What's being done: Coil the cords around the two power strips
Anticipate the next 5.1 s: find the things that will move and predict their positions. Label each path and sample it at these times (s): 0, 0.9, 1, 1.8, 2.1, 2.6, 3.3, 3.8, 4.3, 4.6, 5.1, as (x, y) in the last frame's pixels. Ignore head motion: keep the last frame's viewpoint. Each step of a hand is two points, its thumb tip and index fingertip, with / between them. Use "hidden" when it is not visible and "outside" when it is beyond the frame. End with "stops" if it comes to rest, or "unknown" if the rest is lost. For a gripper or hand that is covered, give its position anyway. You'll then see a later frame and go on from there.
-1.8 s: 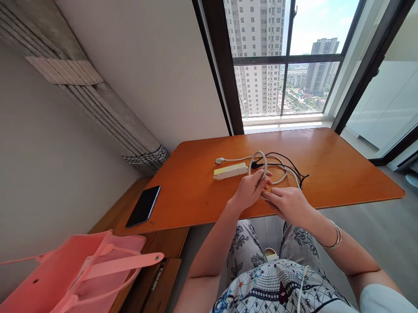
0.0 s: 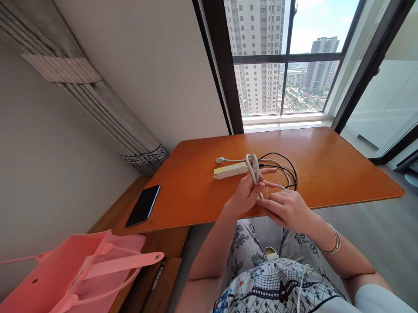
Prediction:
white power strip with grey cord: (255, 174) (256, 222) (257, 219) (259, 217) (260, 217) (262, 214) (254, 195) (255, 188) (250, 199) (248, 200) (261, 219)
left hand: (263, 182)/(262, 187) (253, 161)/(257, 182) (252, 160)/(261, 179) (261, 174)/(267, 188) (262, 176)/(266, 189) (246, 163)/(242, 181) (214, 157)/(222, 175) (255, 175)/(253, 180) (249, 173)/(248, 184) (242, 170)/(244, 180) (228, 179)/(232, 193)
right hand: (266, 206)/(258, 202) (270, 168)/(264, 168) (270, 166)/(267, 169) (271, 165)/(264, 179) (269, 169)/(271, 183) (268, 182)/(261, 179) (273, 191)/(268, 181) (264, 200)/(252, 194) (269, 188)/(270, 188) (282, 172)/(278, 175) (268, 169)/(260, 168)

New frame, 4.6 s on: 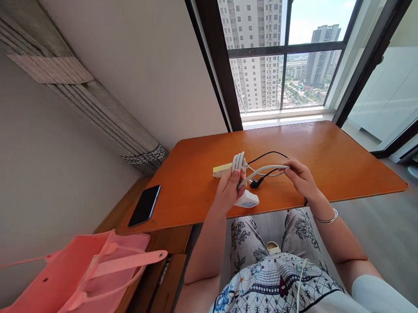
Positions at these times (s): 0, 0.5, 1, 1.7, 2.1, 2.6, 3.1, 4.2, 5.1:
white power strip with grey cord: (247, 199) (260, 218) (257, 199) (247, 198) (247, 197) (241, 189) (261, 183) (261, 223) (262, 212)
left hand: (239, 169)/(242, 178) (224, 179)/(230, 192) (194, 173)/(212, 187) (191, 181)/(209, 189) (183, 174)/(205, 184) (227, 173)/(237, 177) (258, 198)/(261, 206) (237, 178)/(240, 189) (257, 179)/(256, 187)
right hand: (281, 169)/(277, 172) (267, 166)/(258, 166) (271, 169)/(268, 164) (292, 145)/(285, 143) (271, 181)/(264, 176) (264, 204)/(250, 192) (266, 193)/(262, 184) (262, 188)/(259, 177) (267, 181)/(274, 166)

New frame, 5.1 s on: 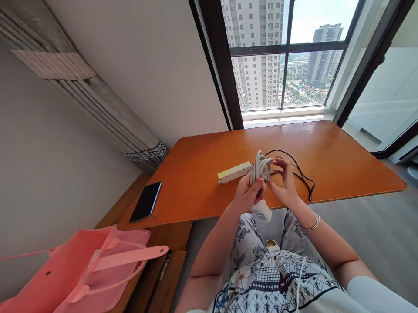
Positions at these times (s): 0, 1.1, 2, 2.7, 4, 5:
white power strip with grey cord: (262, 209) (258, 207) (257, 220) (261, 197) (274, 182) (272, 179)
left hand: (258, 176)/(257, 184) (247, 171)/(246, 182) (255, 178)/(255, 188) (233, 155)/(236, 172) (250, 177)/(247, 187) (268, 174)/(261, 168)
right hand: (267, 179)/(275, 163) (279, 180)/(276, 174) (263, 173)/(260, 168) (262, 211)/(265, 189) (281, 175)/(279, 158) (273, 179)/(276, 171)

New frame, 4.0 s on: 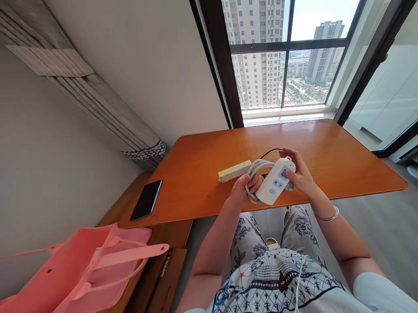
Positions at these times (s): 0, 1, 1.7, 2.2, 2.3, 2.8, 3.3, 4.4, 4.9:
white power strip with grey cord: (275, 181) (273, 178) (315, 135) (314, 137) (313, 137) (315, 137) (314, 132) stops
yellowish power strip with black cord: (234, 171) (234, 171) (234, 171) (234, 171) (234, 171) (234, 171) (234, 171) (227, 178) (255, 192)
left hand: (251, 175)/(248, 186) (269, 173)/(262, 167) (257, 175)/(259, 174) (256, 178)/(259, 176) (256, 178)/(259, 176) (256, 178)/(259, 177) (256, 179)/(259, 178) (262, 165)/(263, 165) (239, 154)/(240, 155)
right hand: (282, 174)/(280, 157) (274, 178)/(276, 170) (317, 134)/(319, 137) unknown

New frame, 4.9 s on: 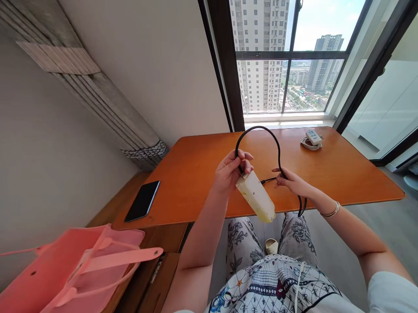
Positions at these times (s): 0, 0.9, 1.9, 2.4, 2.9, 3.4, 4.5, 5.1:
yellowish power strip with black cord: (255, 197) (259, 205) (238, 237) (235, 224) (245, 213) (249, 211) (260, 229) (254, 235)
left hand: (242, 158)/(242, 159) (271, 184)/(275, 184) (259, 202)/(252, 216) (193, 167)/(196, 193) (210, 162)/(215, 180) (221, 179)/(229, 190) (234, 190)/(239, 203) (241, 189)/(246, 201)
right hand: (277, 177)/(272, 170) (274, 198)/(271, 192) (309, 173)/(306, 167) (317, 168)/(312, 168) (296, 175)/(288, 170) (284, 190)/(275, 175) (275, 191)/(261, 184) (281, 180)/(271, 173)

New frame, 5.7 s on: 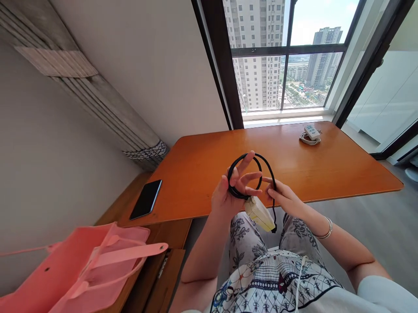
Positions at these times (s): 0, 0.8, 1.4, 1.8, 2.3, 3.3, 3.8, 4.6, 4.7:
yellowish power strip with black cord: (259, 214) (249, 200) (260, 221) (263, 218) stops
left hand: (225, 174)/(236, 187) (233, 181)/(239, 187) (253, 177)/(258, 189) (253, 170)/(252, 187) (252, 166)/(256, 180) (253, 168)/(255, 182) (255, 168)/(256, 183) (255, 168)/(251, 185) (253, 167)/(249, 184)
right hand: (267, 188)/(260, 177) (273, 200)/(261, 189) (259, 180)/(257, 160) (272, 174)/(263, 161) (269, 173)/(258, 160) (273, 170)/(264, 161) (271, 169)/(263, 159) (276, 169)/(267, 158) (271, 176)/(266, 157)

